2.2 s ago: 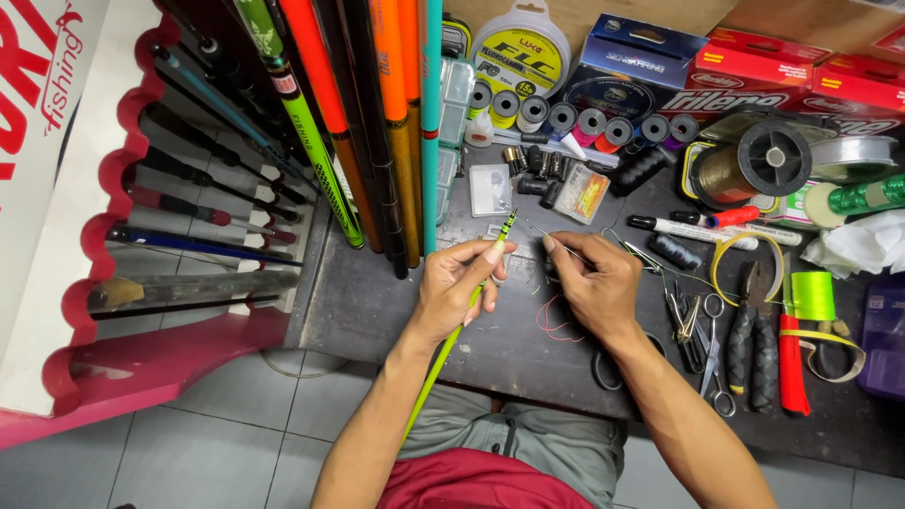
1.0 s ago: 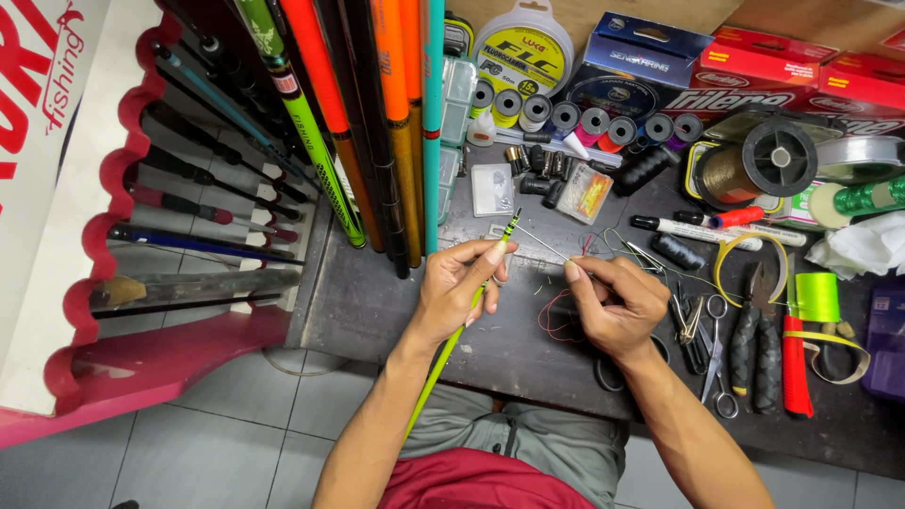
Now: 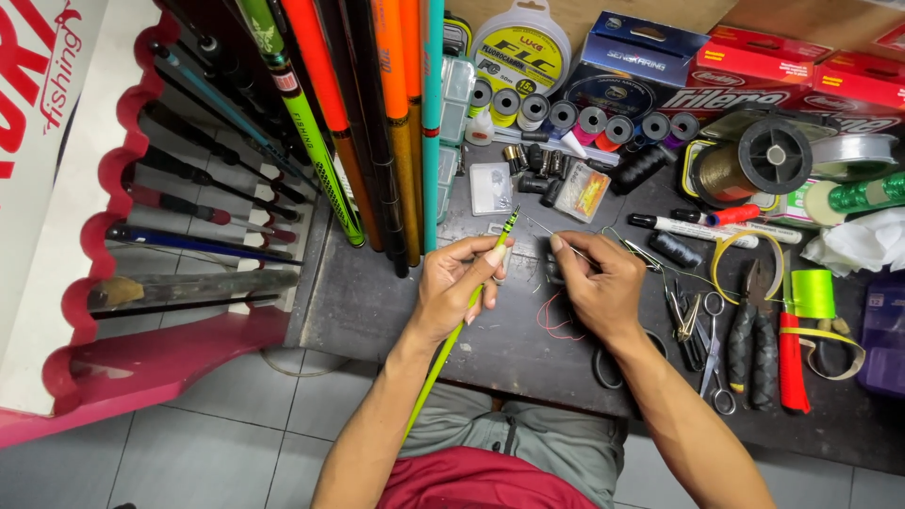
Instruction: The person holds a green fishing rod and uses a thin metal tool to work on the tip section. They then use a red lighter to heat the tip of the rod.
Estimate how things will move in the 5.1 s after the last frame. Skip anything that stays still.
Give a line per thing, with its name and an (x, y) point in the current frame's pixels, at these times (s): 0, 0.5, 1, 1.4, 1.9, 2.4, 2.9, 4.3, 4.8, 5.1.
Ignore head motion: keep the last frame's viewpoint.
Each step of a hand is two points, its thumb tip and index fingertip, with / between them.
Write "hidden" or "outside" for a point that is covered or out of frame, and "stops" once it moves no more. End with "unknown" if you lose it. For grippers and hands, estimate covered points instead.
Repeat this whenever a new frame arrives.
thin metal needle tool: (559, 239) (558, 241) (567, 242) (548, 255) (551, 254) (557, 234) (559, 238) (550, 256) (551, 255) (562, 251)
right hand: (556, 239)/(554, 235) (554, 239)/(551, 234) (578, 258)/(582, 253) (563, 268)/(566, 264) (565, 266)/(568, 263) (559, 239)/(560, 235) (557, 240)/(556, 238) (562, 266)/(564, 261) (562, 266)/(565, 263) (575, 262)/(577, 258)

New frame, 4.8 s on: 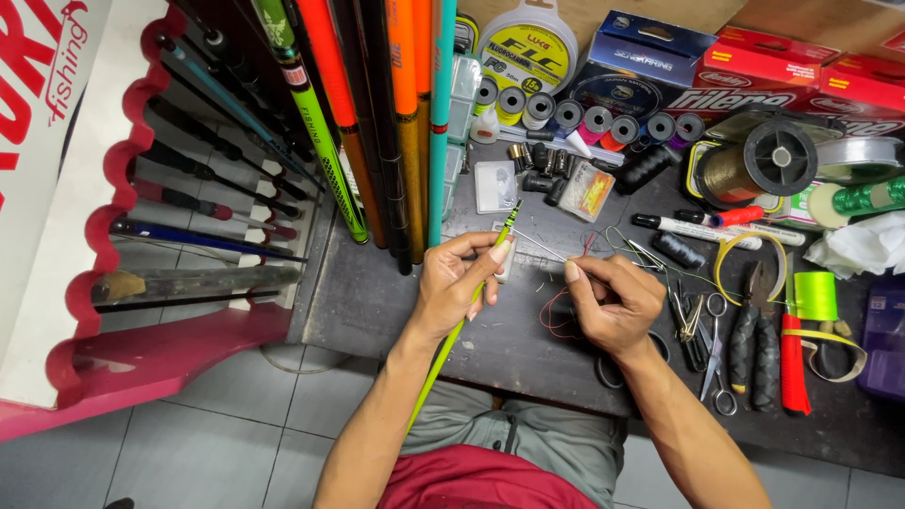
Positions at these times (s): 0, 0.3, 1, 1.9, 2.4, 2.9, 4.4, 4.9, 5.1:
lime green fishing rod section: (461, 321) (461, 321) (460, 323) (460, 322) (459, 322) (462, 321) (479, 332) (468, 340) (465, 333)
thin metal needle tool: (556, 253) (567, 249) (566, 231) (565, 238) (554, 257) (570, 252) (578, 216) (569, 208) (562, 202)
left hand: (501, 249)/(507, 239) (500, 250)/(508, 239) (502, 251)/(508, 240) (499, 249)/(506, 238) (499, 249)/(507, 237) (500, 251)/(509, 240) (517, 262)/(527, 269) (514, 259)/(524, 261) (508, 254)/(518, 257)
right hand: (567, 265)/(570, 261) (580, 261)/(582, 257) (572, 240)/(575, 238) (577, 252)/(581, 253) (566, 267)/(571, 264) (585, 263)/(582, 260) (560, 221)/(552, 219) (577, 219)/(547, 217) (583, 226)/(571, 222)

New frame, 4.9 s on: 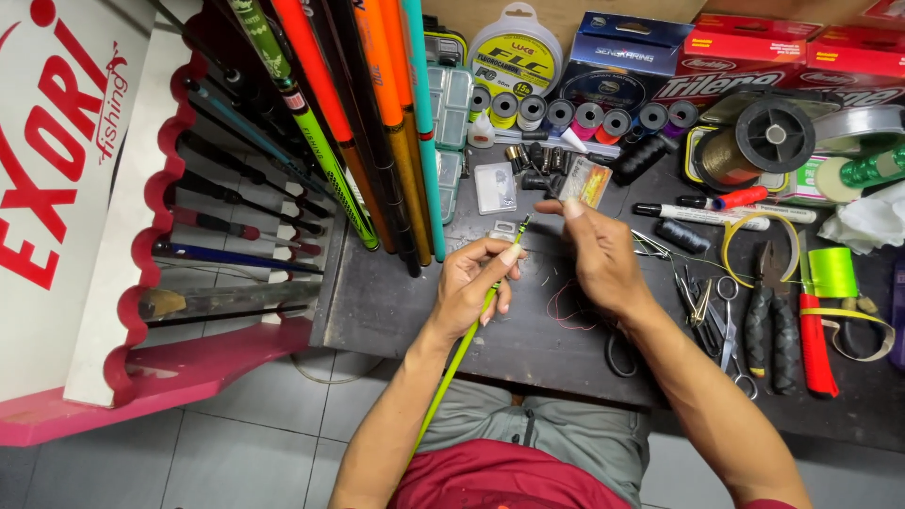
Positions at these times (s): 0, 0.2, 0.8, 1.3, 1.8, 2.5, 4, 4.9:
lime green fishing rod section: (472, 329) (469, 323) (469, 313) stops
thin metal needle tool: (559, 198) (554, 194) (562, 220) (557, 223) (564, 223) (551, 242) (558, 226) (553, 246)
left hand: (511, 250)/(522, 252) (505, 246)/(516, 249) (498, 240)/(509, 243) stops
right hand: (566, 207)/(539, 208) (576, 214)/(565, 212) (561, 221)/(563, 223) (554, 222)/(556, 223) (561, 222)/(562, 224) (562, 246)/(565, 246) (556, 223)/(556, 223) (563, 253)/(570, 252)

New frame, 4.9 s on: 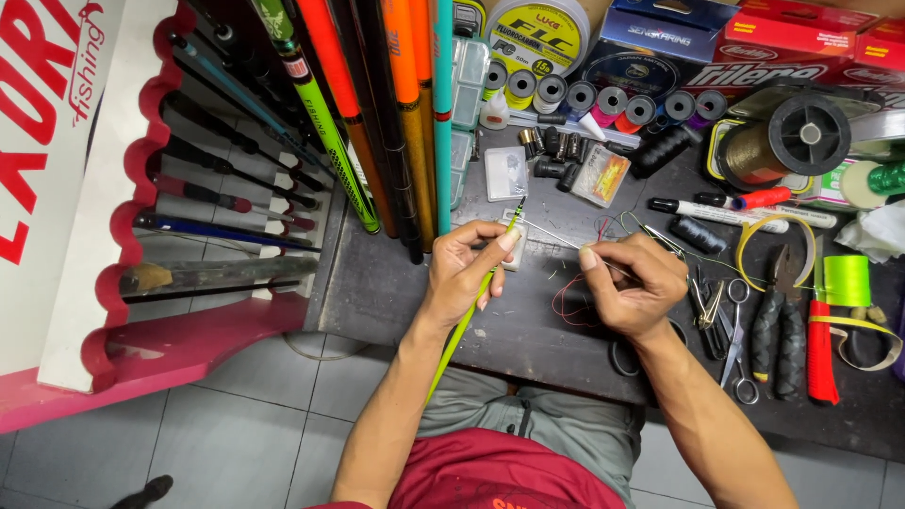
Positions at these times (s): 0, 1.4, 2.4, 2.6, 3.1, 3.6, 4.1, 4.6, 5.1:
thin metal needle tool: (568, 243) (579, 211) (573, 222) (575, 218) (572, 238) (572, 237) (583, 224) (575, 222) (573, 223)
right hand: (579, 251)/(586, 251) (588, 216)/(591, 217) (568, 218)/(571, 219) (578, 220)/(581, 222) (582, 243)/(590, 243) (581, 243)/(586, 243) (596, 231)/(602, 235) (572, 218)/(575, 220) (568, 220)/(571, 221)

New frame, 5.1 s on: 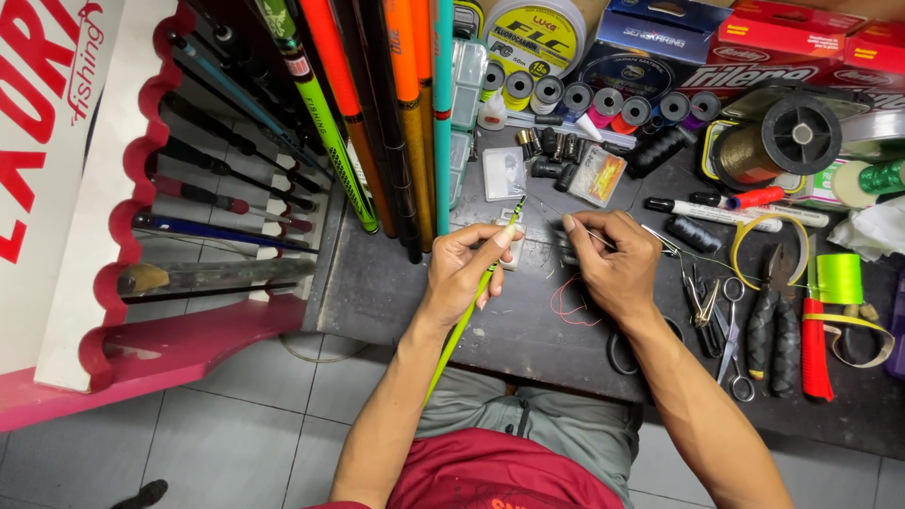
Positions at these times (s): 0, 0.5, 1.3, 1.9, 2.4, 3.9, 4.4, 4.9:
thin metal needle tool: (571, 221) (583, 225) (570, 234) (568, 235) (582, 208) (583, 221) (563, 244) (565, 243)
right hand: (567, 218)/(570, 220) (593, 235)/(600, 235) (581, 242)/(587, 244) (579, 242)/(586, 242) (590, 215)/(593, 215) (590, 230)/(596, 230) (574, 252)/(580, 252) (577, 250)/(583, 250)

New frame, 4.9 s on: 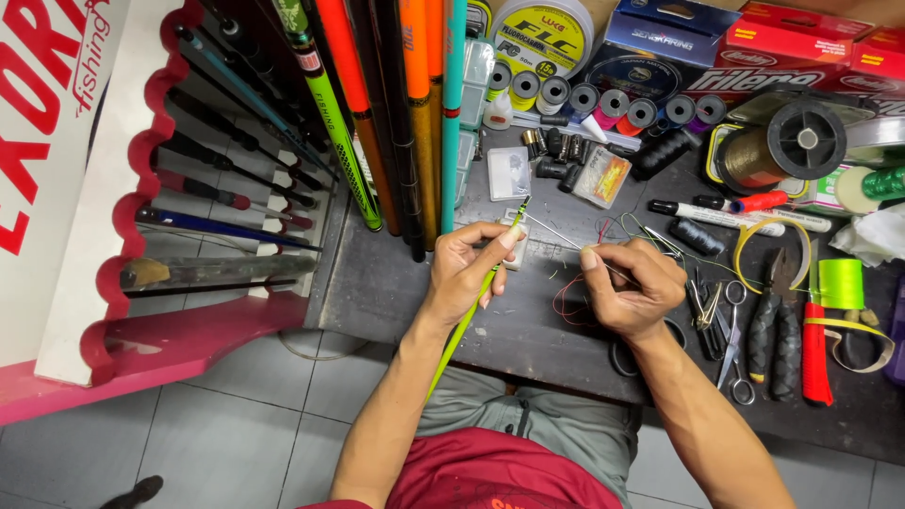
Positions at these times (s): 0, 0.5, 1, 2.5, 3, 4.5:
lime green fishing rod section: (472, 308) (474, 309) (474, 309) (465, 345) (464, 344) (472, 311)
thin metal needle tool: (571, 243) (569, 244) (587, 207) (571, 181) (558, 207) (577, 215)
left hand: (511, 235)/(519, 234) (511, 236)/(519, 235) (513, 236)/(521, 225) (527, 255)/(535, 237) (509, 234)/(532, 230) (512, 231)/(518, 227)
right hand: (583, 251)/(589, 251) (578, 250)/(585, 249) (616, 225)/(606, 222) (556, 190)/(555, 191) (539, 207)/(539, 207) (578, 220)/(579, 218)

